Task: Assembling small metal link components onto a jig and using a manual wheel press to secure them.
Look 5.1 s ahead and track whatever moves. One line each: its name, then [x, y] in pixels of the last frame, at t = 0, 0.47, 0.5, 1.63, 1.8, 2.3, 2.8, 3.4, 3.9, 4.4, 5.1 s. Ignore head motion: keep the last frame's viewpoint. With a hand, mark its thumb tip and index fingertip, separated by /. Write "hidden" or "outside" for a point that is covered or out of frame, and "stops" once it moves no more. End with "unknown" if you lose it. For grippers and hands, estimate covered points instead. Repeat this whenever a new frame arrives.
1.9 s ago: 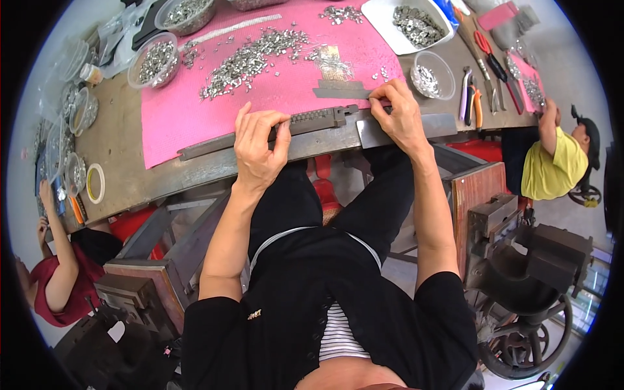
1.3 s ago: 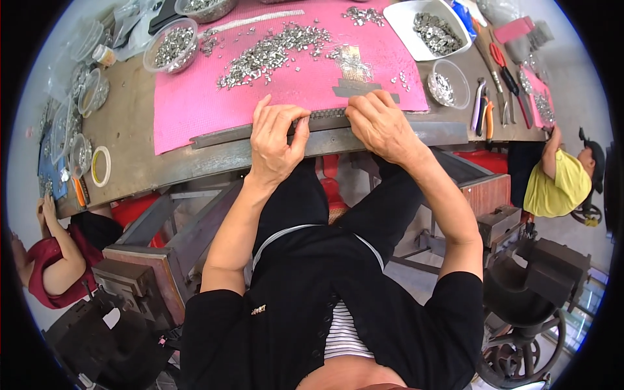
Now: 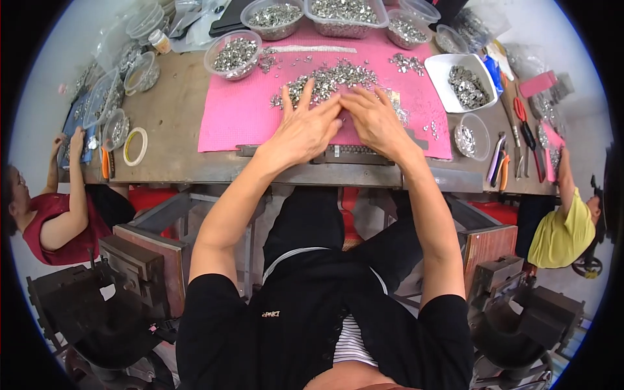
left hand: [334, 121]/[336, 97] [318, 120]/[323, 102] [320, 118]/[326, 101] [339, 106]/[339, 100] [340, 106]/[340, 101] [346, 107]/[344, 101] [340, 148]/[340, 139] [342, 150]/[342, 142] [344, 149]/[341, 141] [342, 117]/[338, 113] [336, 120]/[335, 115]
right hand: [355, 111]/[343, 96] [360, 118]/[345, 102] [361, 120]/[346, 105] [352, 87]/[353, 83] [351, 88]/[354, 83] [364, 116]/[368, 113] [357, 147]/[360, 143] [365, 144]/[363, 138] [376, 97]/[374, 91] [368, 125]/[367, 123] [372, 103]/[372, 98]

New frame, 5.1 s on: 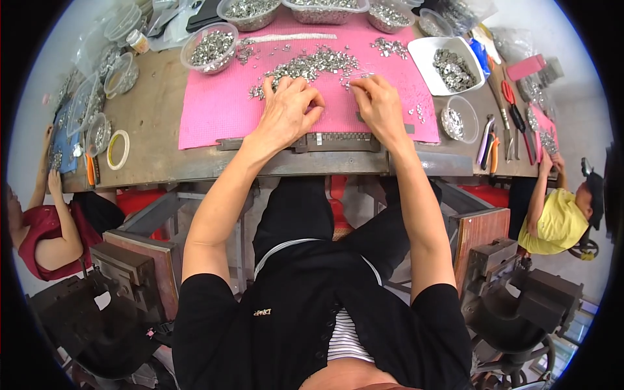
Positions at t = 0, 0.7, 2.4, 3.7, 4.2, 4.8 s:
left hand: [317, 108]/[316, 104] [332, 137]/[331, 130] [334, 103]/[335, 99] [342, 141]/[344, 133] [342, 139]/[340, 133] [342, 133]/[340, 130]
right hand: [354, 89]/[354, 84] [353, 114]/[356, 109] [358, 130]/[362, 129] [364, 116]/[364, 111] [363, 128]/[363, 123] [357, 83]/[362, 81]

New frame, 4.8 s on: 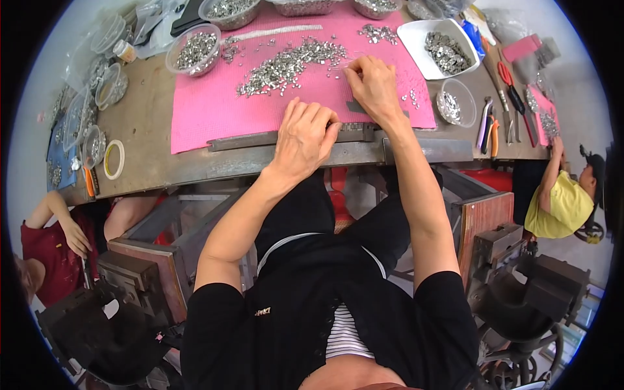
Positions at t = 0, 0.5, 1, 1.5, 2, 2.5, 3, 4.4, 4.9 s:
hinged dark steel jig: [345, 134] [345, 134] [345, 134] [345, 134] [321, 132] [342, 138] [350, 138] [328, 140] [328, 140]
left hand: [335, 125]/[332, 122] [332, 130]/[331, 125] [333, 129]/[332, 124] [303, 126]/[300, 120] [241, 149]/[231, 128] [316, 160]/[318, 133] [336, 146]/[338, 127] [329, 102]/[325, 95] [327, 102]/[324, 97]
right hand: [347, 72]/[353, 71] [354, 127]/[359, 109] [363, 91]/[365, 85] [355, 72]/[358, 71] [362, 123]/[361, 120] [376, 120]/[379, 112] [377, 140]/[376, 137] [355, 117]/[358, 113] [356, 139]/[356, 134]

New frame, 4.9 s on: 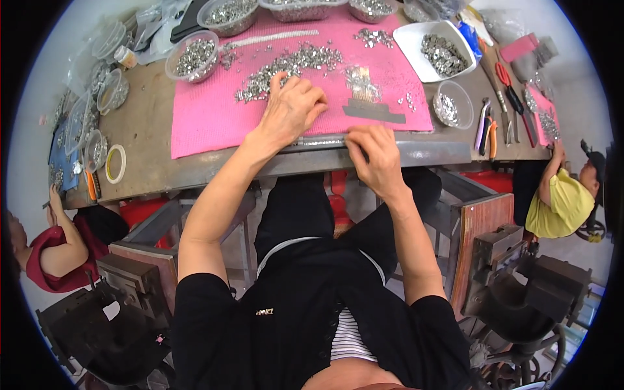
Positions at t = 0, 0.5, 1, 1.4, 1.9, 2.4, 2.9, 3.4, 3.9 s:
left hand: [323, 106]/[320, 101] [320, 108]/[319, 104] [333, 136]/[333, 132] [336, 139]/[335, 134] [338, 145]/[339, 137] [325, 148]/[329, 115] [323, 147]/[326, 121] [331, 76]/[331, 67] [337, 82]/[340, 75]
right hand: [351, 142]/[352, 137] [347, 72]/[353, 71] [345, 69]/[351, 68] [345, 82]/[350, 81] [339, 98]/[345, 92] [343, 136]/[346, 133] [357, 128]/[353, 119] [373, 80]/[368, 74] [361, 60]/[366, 59]

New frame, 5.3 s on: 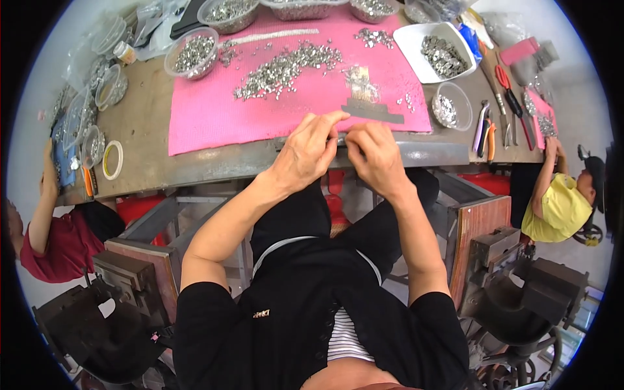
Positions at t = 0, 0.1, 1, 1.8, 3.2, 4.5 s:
left hand: [331, 138]/[345, 112] [332, 140]/[351, 115] [328, 151]/[332, 126] stops
right hand: [351, 143]/[353, 138] [351, 145]/[351, 139] [357, 58]/[356, 55] [351, 126]/[355, 123] [391, 45]/[392, 44] [355, 141]/[358, 136]

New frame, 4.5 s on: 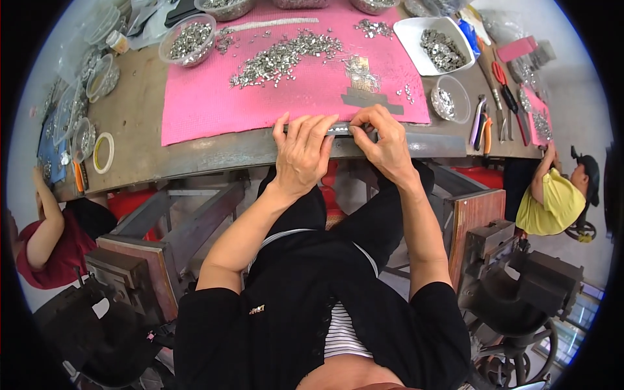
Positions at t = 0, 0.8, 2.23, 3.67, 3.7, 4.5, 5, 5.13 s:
hinged dark steel jig: hidden [340, 131] [313, 129] [313, 136] [313, 134] [295, 132] stops
right hand: [355, 129]/[358, 124] [359, 138]/[357, 129] [321, 104]/[321, 101] [324, 133]/[321, 126] [324, 133]/[320, 126] [252, 80]/[249, 70] [275, 77]/[276, 76] [265, 80]/[259, 76]

